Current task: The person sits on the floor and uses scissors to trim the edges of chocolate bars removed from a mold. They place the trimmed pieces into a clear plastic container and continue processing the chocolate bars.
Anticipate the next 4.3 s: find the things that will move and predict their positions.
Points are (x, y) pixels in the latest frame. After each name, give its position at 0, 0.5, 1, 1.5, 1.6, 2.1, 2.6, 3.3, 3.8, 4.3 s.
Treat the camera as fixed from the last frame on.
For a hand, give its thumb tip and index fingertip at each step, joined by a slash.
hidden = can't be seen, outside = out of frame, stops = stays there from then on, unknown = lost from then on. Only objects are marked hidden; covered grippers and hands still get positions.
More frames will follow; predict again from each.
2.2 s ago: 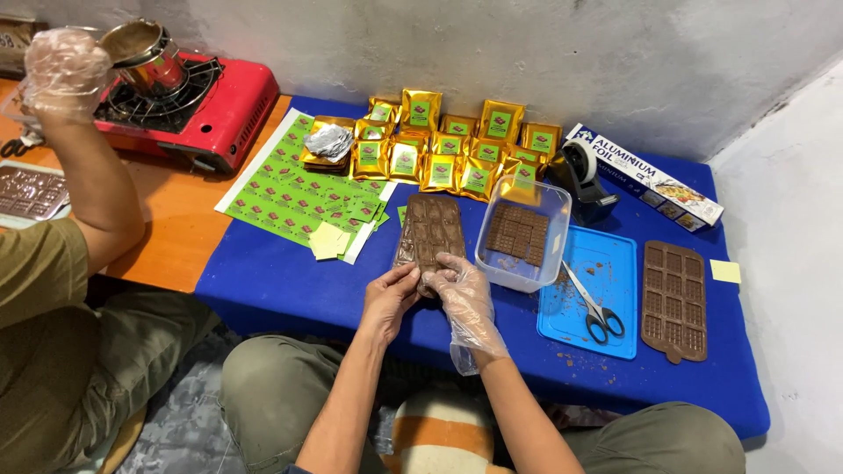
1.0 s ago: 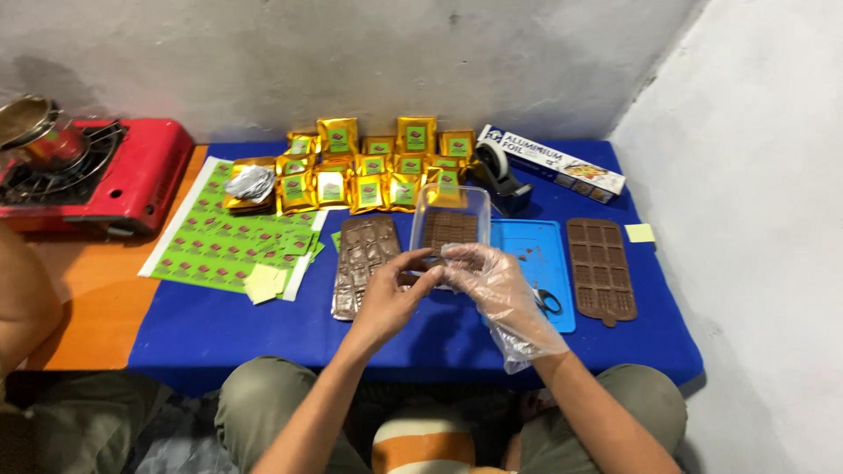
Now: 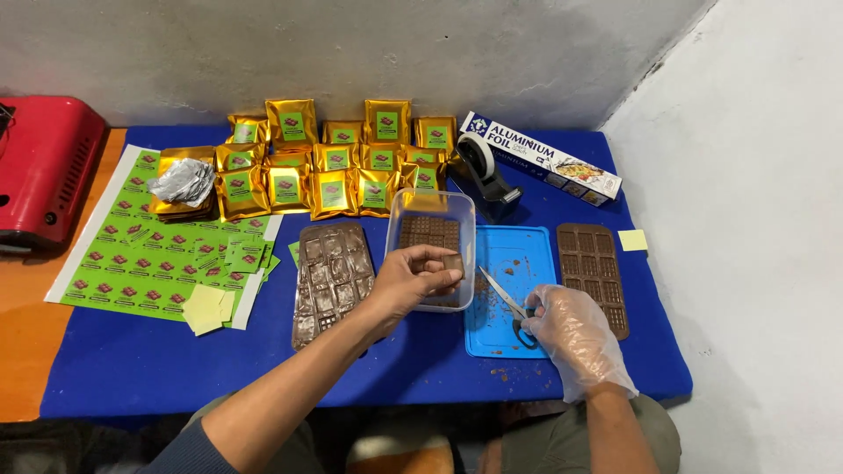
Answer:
small chocolate bar: (452, 265) (458, 273) (456, 259) (450, 252) (451, 254) (460, 253) (461, 252) (461, 252) (465, 255) (479, 260)
black-handled scissors: (514, 307) (516, 302) (513, 297) (497, 298) (501, 298) (493, 300) (487, 306) (487, 306) (488, 304) (496, 308)
left hand: (460, 276)/(455, 259) (461, 273)/(458, 261) (456, 265)/(460, 248) (453, 248)/(454, 245) (455, 257)/(452, 242) (457, 256)/(457, 240) (460, 256)/(459, 238) (460, 255)/(460, 237) (464, 260)/(465, 242) (482, 266)/(482, 249)
right hand: (534, 327)/(529, 309) (531, 329)/(530, 316) (524, 327)/(511, 300) (494, 329)/(491, 307) (493, 328)/(492, 307) (487, 331)/(483, 308) (484, 339)/(480, 315) (481, 340)/(482, 314) (482, 337)/(485, 313) (491, 339)/(487, 315)

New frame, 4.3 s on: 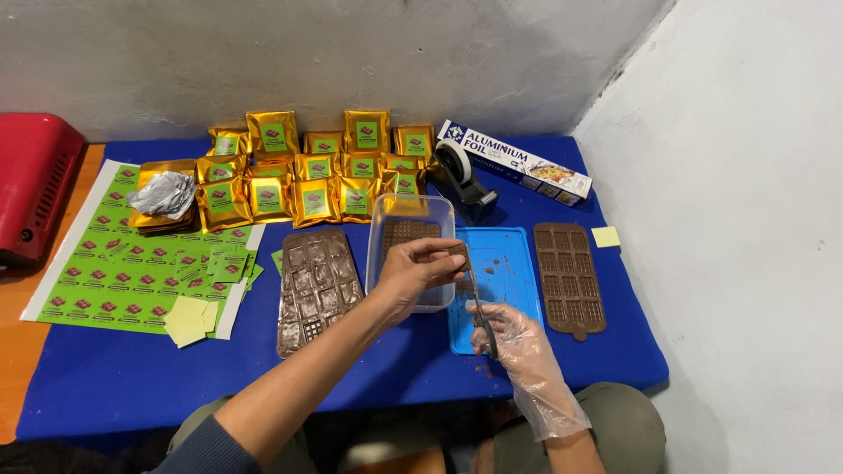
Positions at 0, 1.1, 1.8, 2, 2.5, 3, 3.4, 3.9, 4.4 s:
small chocolate bar: (458, 258) (498, 265) (491, 261) (491, 261) (488, 260) (490, 262) (494, 270) (488, 264) (482, 261)
black-handled scissors: (478, 305) (519, 312) (509, 313) (506, 314) (503, 315) (503, 314) (506, 309) (510, 308) (501, 312)
left hand: (462, 263)/(461, 247) (501, 260)/(495, 248) (488, 259)/(484, 248) (488, 260)/(487, 247) (486, 259)/(486, 246) (487, 260)/(489, 250) (494, 270)/(497, 259) (485, 261)/(488, 247) (483, 260)/(481, 245)
right hand: (473, 334)/(469, 311) (516, 333)/(501, 313) (500, 333)/(491, 314) (497, 334)/(489, 317) (492, 339)/(488, 317) (493, 337)/(487, 317) (495, 333)/(492, 315) (502, 331)/(494, 312) (495, 344)/(487, 316)

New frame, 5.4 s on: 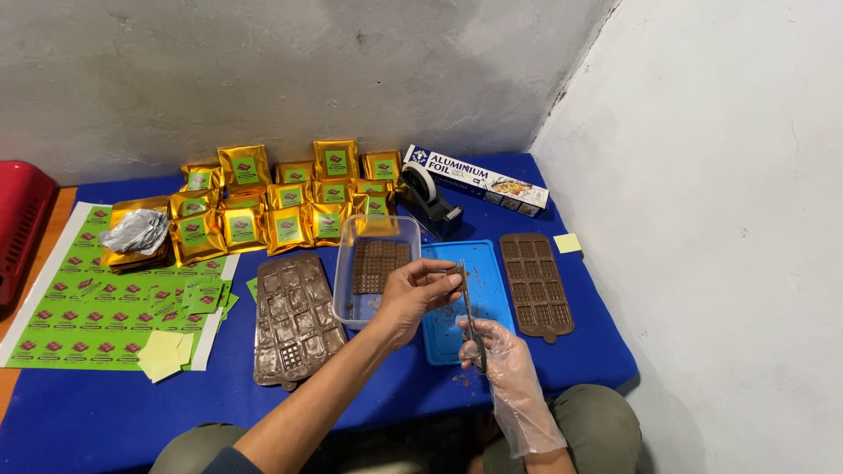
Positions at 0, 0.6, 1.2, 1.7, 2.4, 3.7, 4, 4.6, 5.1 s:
left hand: (457, 280)/(454, 270) (449, 275)/(450, 258) (442, 271)/(437, 260) (445, 272)/(445, 259) (457, 286)/(457, 273) (448, 278)/(449, 264) (455, 286)/(455, 272) (443, 275)/(442, 259) (441, 273)/(440, 261)

